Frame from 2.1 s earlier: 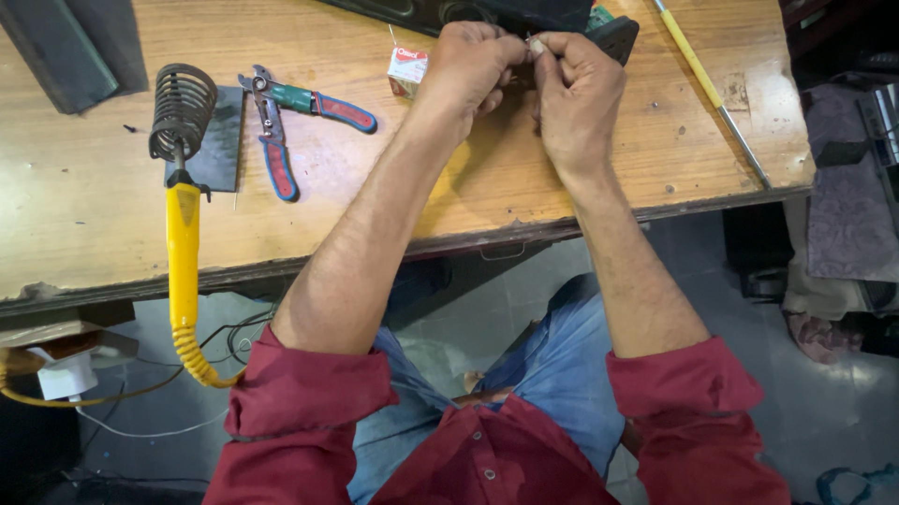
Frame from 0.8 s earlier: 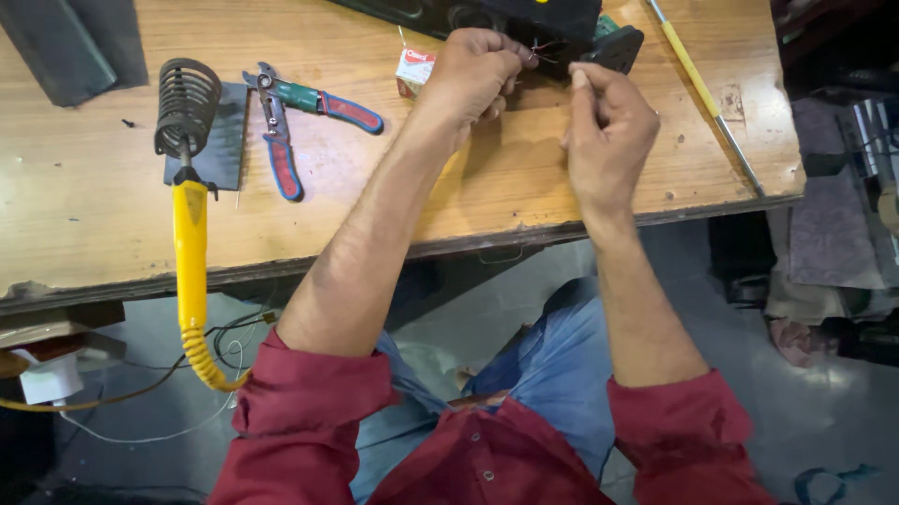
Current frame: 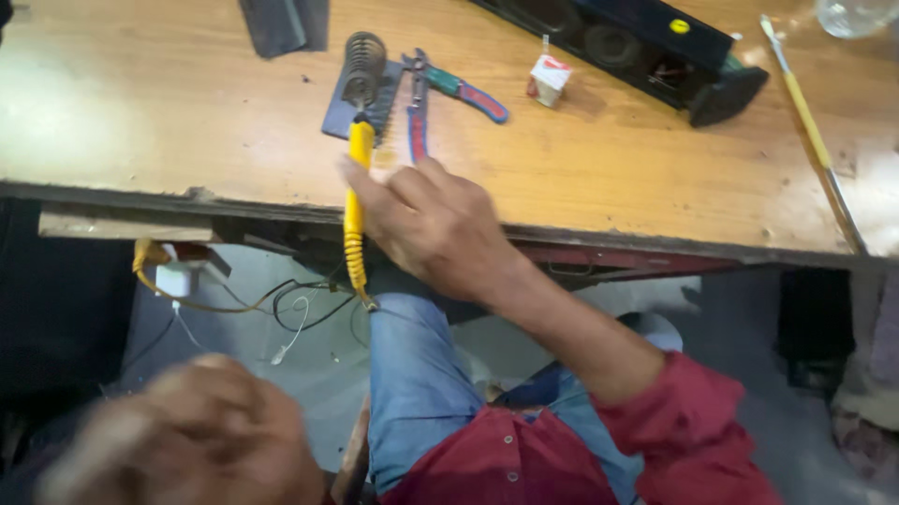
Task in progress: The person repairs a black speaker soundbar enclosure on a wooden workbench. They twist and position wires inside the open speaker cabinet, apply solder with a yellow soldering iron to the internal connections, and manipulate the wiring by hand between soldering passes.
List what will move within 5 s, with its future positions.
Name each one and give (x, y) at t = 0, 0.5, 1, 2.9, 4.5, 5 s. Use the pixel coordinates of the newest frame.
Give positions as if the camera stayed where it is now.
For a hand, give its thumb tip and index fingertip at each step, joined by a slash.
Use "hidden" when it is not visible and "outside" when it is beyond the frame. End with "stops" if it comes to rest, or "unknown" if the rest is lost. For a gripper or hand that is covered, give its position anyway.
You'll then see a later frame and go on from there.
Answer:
yellow soldering iron: (358, 161) (599, 266) (733, 262) (684, 237) stops
left hand: (145, 417)/(161, 387) (469, 77)/(464, 53) (641, 80)/(680, 41) unknown
right hand: (372, 219)/(357, 168) (598, 309)/(611, 298) (757, 283)/(755, 261) (694, 253)/(697, 236) (687, 243)/(697, 223) (692, 245)/(701, 225)

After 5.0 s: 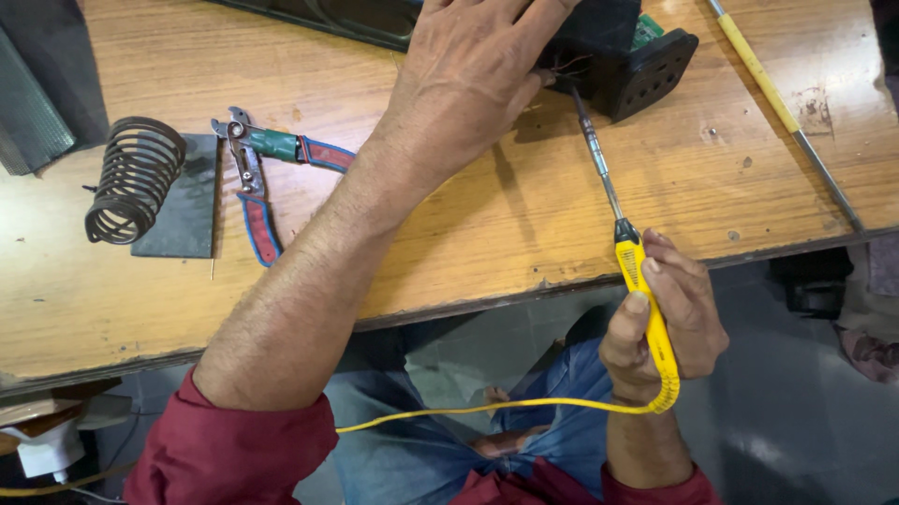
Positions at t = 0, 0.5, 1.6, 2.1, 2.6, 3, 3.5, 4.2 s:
yellow soldering iron: (632, 264) (638, 258) outside outside (655, 33) (645, 16) (760, 11) (803, 52)
thin speaker wires: (566, 67) (566, 67) (566, 67) (566, 67) (556, 57) (554, 57) (557, 57) (550, 59)
right hand: (641, 289)/(647, 260) (649, 287)/(656, 258) outside (597, 55)/(605, 26) (617, 48)/(628, 29) (618, 49)/(626, 28) (733, 53)/outside (894, 50)/(825, 25)

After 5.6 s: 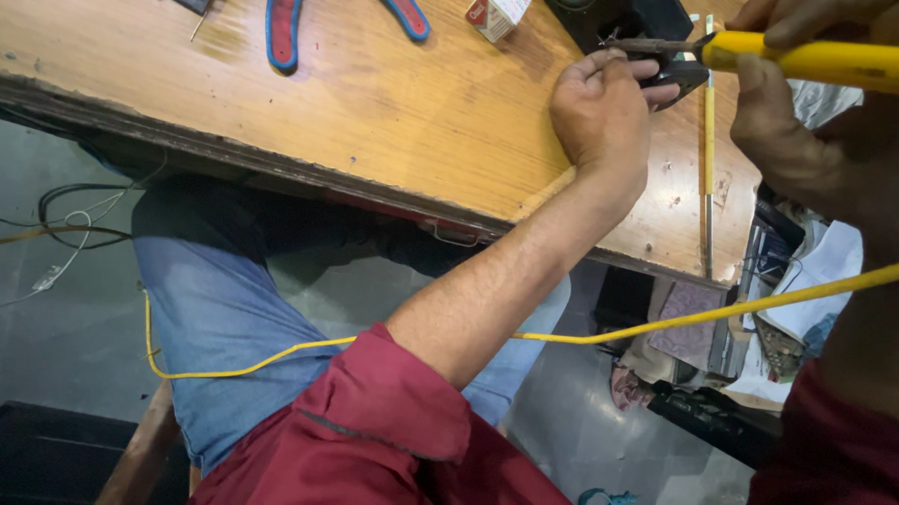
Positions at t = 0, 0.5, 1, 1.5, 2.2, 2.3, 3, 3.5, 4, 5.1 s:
yellow soldering iron: (766, 53) (758, 49) (754, 48) (754, 47) (757, 45) (756, 45) (772, 37) (799, 53) (815, 67) (831, 68)
right hand: (756, 81)/(760, 44) (757, 71)/(745, 46) (727, 75)/(736, 37) (734, 60)/(745, 34) (733, 100)/(715, 76) (740, 99)/(723, 74) (766, 73)/(767, 26) (782, 87)/(792, 36) (793, 102)/(814, 50) (801, 115)/(845, 62)

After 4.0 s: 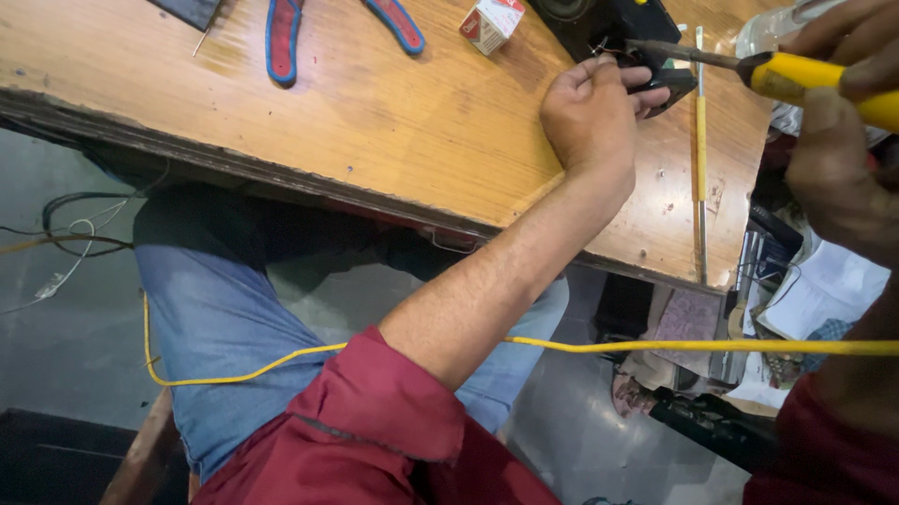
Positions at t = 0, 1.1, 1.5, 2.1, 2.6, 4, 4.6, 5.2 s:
yellow soldering iron: (798, 77) (814, 78) (829, 75) (515, 256) (60, 2) (107, 3) stops
thin speaker wires: (604, 48) (604, 48) (605, 50) (623, 58) (623, 58) (611, 49) (628, 50) (632, 56)
left hand: (612, 55)/(620, 59) (609, 62)/(615, 64) (608, 64)/(616, 63) (84, 187)/(107, 147) (80, 448)/(51, 401) (579, 43)/(583, 57) (598, 50)/(596, 69) (607, 52)/(599, 62)
right hand: (776, 111)/(796, 61) (785, 124)/(825, 73) (793, 126)/(842, 77) (468, 364)/(594, 337) (102, 82)/outside (607, 74)/(615, 64) (616, 85)/(622, 65) (636, 77)/(641, 64)

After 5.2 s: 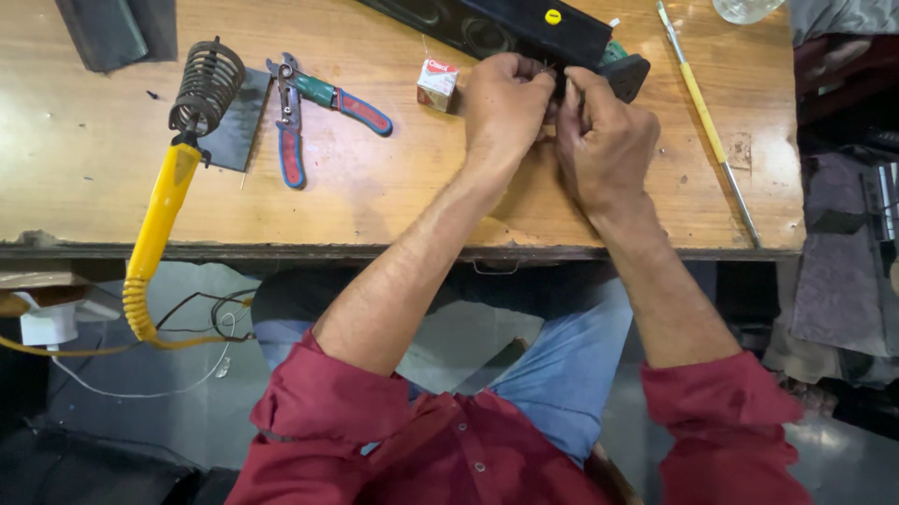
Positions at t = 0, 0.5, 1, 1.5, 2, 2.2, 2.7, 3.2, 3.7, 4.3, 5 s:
white charging cable: (140, 396) (140, 396) (140, 396) (140, 396) (140, 396) (140, 396) (140, 396) (140, 396) (107, 405) (141, 395) (147, 445)
thin speaker wires: (553, 72) (552, 70) (542, 70) (539, 69) (533, 64) (533, 63) hidden hidden hidden hidden hidden
left hand: (548, 70)/(548, 78) (545, 76)/(547, 85) (524, 64)/(536, 68) (526, 58)/(539, 68) (521, 60)/(527, 85) (520, 59)/(529, 85) (525, 64)/(533, 88) (189, 480)/(186, 429) (86, 416)/(62, 417) (133, 387)/(110, 359) (149, 431)/(173, 429)
right hand: (567, 85)/(568, 73) (564, 86)/(566, 74) (549, 83)/(553, 63) (537, 79)/(549, 64) (535, 72)/(546, 68) (536, 69)/(542, 72) (532, 66)/(538, 68) (564, 158)/(560, 179) (376, 335)/(371, 328) (351, 374)/(343, 370) (222, 472)/(195, 437)

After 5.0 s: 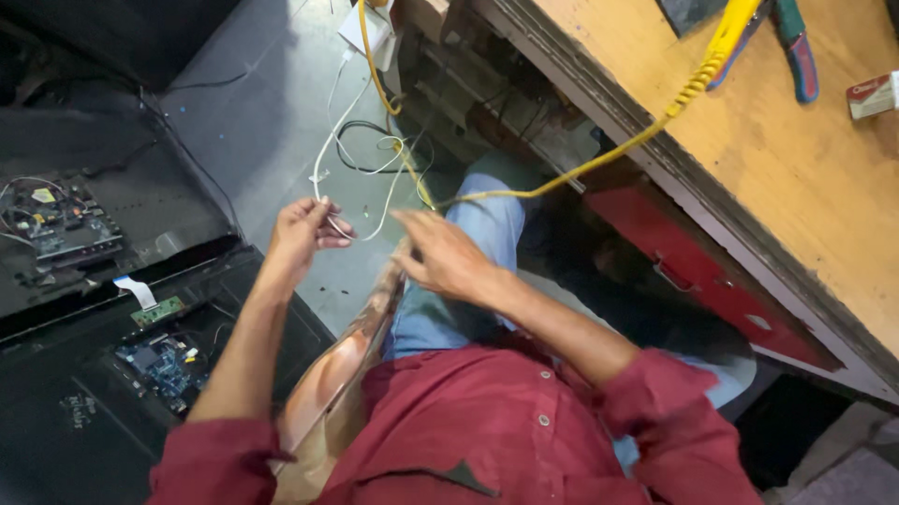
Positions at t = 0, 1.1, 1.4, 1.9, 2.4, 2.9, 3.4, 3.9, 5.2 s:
white charging cable: (320, 189) (335, 120) (335, 120) (335, 120) (335, 120) (337, 126) (296, 178) (286, 196) (880, 209)
left hand: (337, 180)/(350, 194) (489, 29)/(479, 14) outside (504, 11)/outside (445, 151)/(443, 147) (357, 125)/(348, 106) (309, 193)/(320, 201) (231, 135)/(234, 142) outside
right hand: (399, 258)/(399, 215) (394, 265)/(385, 246) (406, 271)/(401, 251) (407, 265)/(410, 252) (425, 257)/(419, 247) (426, 275)/(420, 268) (379, 264)/(375, 233) (469, 344)/(456, 341) outside

